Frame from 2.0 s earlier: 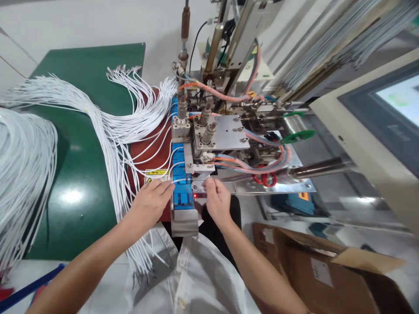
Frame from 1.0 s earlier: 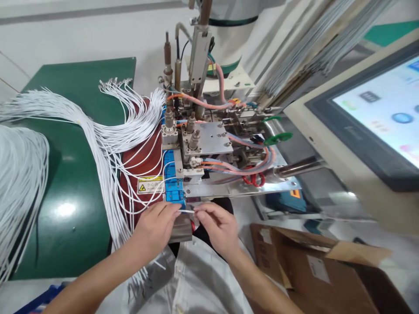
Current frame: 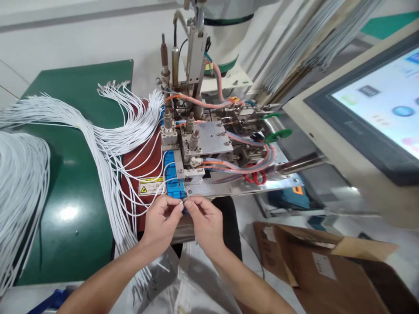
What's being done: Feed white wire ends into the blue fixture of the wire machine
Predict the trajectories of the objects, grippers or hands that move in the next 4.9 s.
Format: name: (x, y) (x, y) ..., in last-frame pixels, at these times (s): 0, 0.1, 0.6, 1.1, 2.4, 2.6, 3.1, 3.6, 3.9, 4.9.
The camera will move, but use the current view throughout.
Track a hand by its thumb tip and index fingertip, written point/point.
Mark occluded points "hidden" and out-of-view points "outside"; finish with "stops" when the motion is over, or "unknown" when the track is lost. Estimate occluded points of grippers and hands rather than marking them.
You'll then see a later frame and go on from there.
left hand: (180, 205)/(180, 206) (179, 205)/(179, 206) (179, 206)/(180, 207) (175, 212)/(179, 217) (179, 205)/(180, 196) (172, 206)/(178, 196) (168, 200)/(175, 200) (165, 206)/(175, 199) (167, 205)/(172, 199) (167, 204)/(183, 197)
right hand: (188, 201)/(185, 206) (187, 202)/(184, 206) (186, 201)/(184, 208) (185, 208)/(182, 215) (187, 202)/(185, 206) (193, 197)/(191, 203) (191, 196)/(190, 201) (189, 189)/(192, 202) stops

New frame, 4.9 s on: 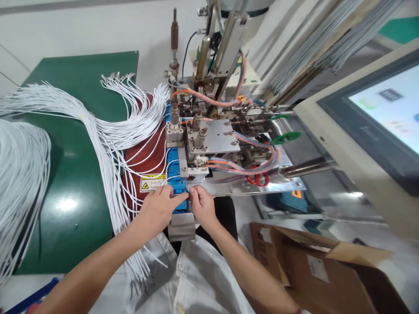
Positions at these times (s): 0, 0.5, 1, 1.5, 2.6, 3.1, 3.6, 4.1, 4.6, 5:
white wire: (175, 195) (172, 194) (168, 179) stops
left hand: (168, 202)/(185, 195) (162, 206)/(182, 197) (136, 240)/(136, 244) (152, 246)/(148, 249) (189, 212)/(197, 199) (188, 208)/(193, 213) (188, 207)/(190, 212) stops
right hand: (192, 189)/(194, 201) (204, 184)/(200, 195) (208, 192)/(205, 205) (216, 201)/(211, 215) (204, 205)/(199, 207) (199, 203)/(197, 205) (197, 203)/(194, 207) (195, 204)/(192, 210) stops

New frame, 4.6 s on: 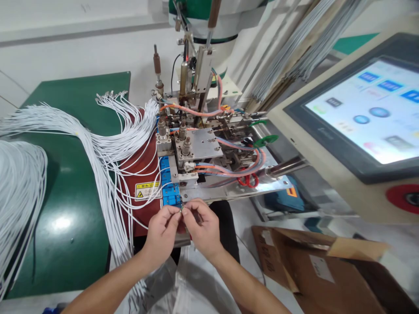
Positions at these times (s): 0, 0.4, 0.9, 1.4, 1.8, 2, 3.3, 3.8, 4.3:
white wire: (180, 210) (179, 210) (178, 210) (177, 211) (175, 210) (175, 210) (172, 200) stops
left hand: (179, 212)/(182, 218) (178, 213)/(181, 216) (177, 214)/(181, 215) (175, 216)/(177, 220) (175, 214)/(177, 206) (175, 213)/(176, 206) (163, 202)/(168, 204) (162, 202)/(168, 204) (160, 206)/(165, 204)
right hand: (185, 209)/(183, 214) (185, 209)/(183, 213) (184, 210)/(184, 215) (182, 209)/(182, 218) (182, 209)/(180, 212) (183, 209)/(181, 214) (186, 199)/(185, 204) (183, 194)/(184, 204) (184, 194)/(188, 206)

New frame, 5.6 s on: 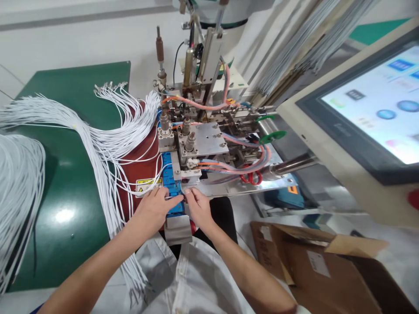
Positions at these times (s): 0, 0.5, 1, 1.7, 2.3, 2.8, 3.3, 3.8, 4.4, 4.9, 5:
white wire: (172, 197) (172, 198) (162, 184) stops
white wire: hidden hidden hidden (157, 245) (149, 256) (165, 269) (179, 225) (185, 220) (181, 216) (183, 213) (184, 212)
left hand: (163, 203)/(181, 197) (157, 211)/(168, 203) (133, 227)/(145, 221) (146, 230)/(147, 233) (122, 234)/(129, 234) (155, 250)/(163, 248) (174, 228)/(182, 215) (184, 221)/(186, 220) (177, 216)/(181, 214) (180, 216)/(183, 219) (180, 215)/(183, 218)
right hand: (187, 191)/(190, 202) (191, 189)/(191, 200) (208, 187)/(202, 201) (207, 202)/(202, 216) (172, 295)/(159, 270) (174, 271)/(163, 245) (185, 223)/(180, 223) (194, 216)/(188, 219) (194, 202)/(187, 209) (187, 211)/(185, 218) (186, 210)/(185, 217)

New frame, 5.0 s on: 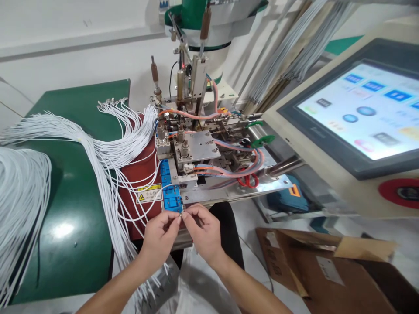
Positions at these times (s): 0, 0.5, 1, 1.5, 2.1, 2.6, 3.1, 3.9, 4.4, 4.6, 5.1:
white wire: (181, 214) (178, 216) (177, 213) (175, 214) (174, 202) (173, 202) (173, 203) (162, 189) stops
white wire: hidden hidden hidden hidden hidden hidden hidden (181, 220) (187, 209) (183, 211) (180, 211)
left hand: (179, 218)/(182, 222) (177, 220)/(180, 224) (175, 217)/(177, 218) (175, 218)/(177, 212) (163, 206)/(170, 203) (161, 206)/(170, 204) (163, 211)/(169, 204) (171, 224)/(174, 219) (180, 224)/(186, 208) (179, 219)/(184, 212) (176, 214)/(180, 215)
right hand: (185, 213)/(184, 220) (184, 215)/(182, 220) (181, 212)/(181, 224) (184, 212)/(183, 219) (187, 201)/(185, 205) (184, 195)/(186, 205) (188, 192)/(189, 204) (204, 208)/(194, 213) (192, 208)/(191, 214) (191, 209)/(187, 212) (187, 209)/(183, 211)

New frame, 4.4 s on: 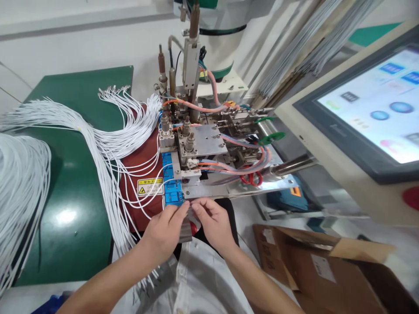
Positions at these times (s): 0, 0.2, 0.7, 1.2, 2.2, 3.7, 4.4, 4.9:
white wire: (189, 204) (184, 207) (181, 206) (180, 206) (178, 208) (175, 196) (176, 197) (165, 183)
left hand: (180, 219)/(188, 203) (180, 215)/(185, 207) (177, 209)/(180, 210) (178, 210)/(180, 210) (174, 212)/(179, 211) (165, 200)/(172, 199) (164, 207)/(173, 199) (154, 221)/(163, 215)
right hand: (194, 204)/(192, 210) (193, 205)/(189, 208) (188, 204)/(185, 206) (185, 205)/(183, 211) (183, 206)/(182, 212) (186, 195)/(186, 201) (186, 189)/(188, 202) (205, 183)/(199, 196)

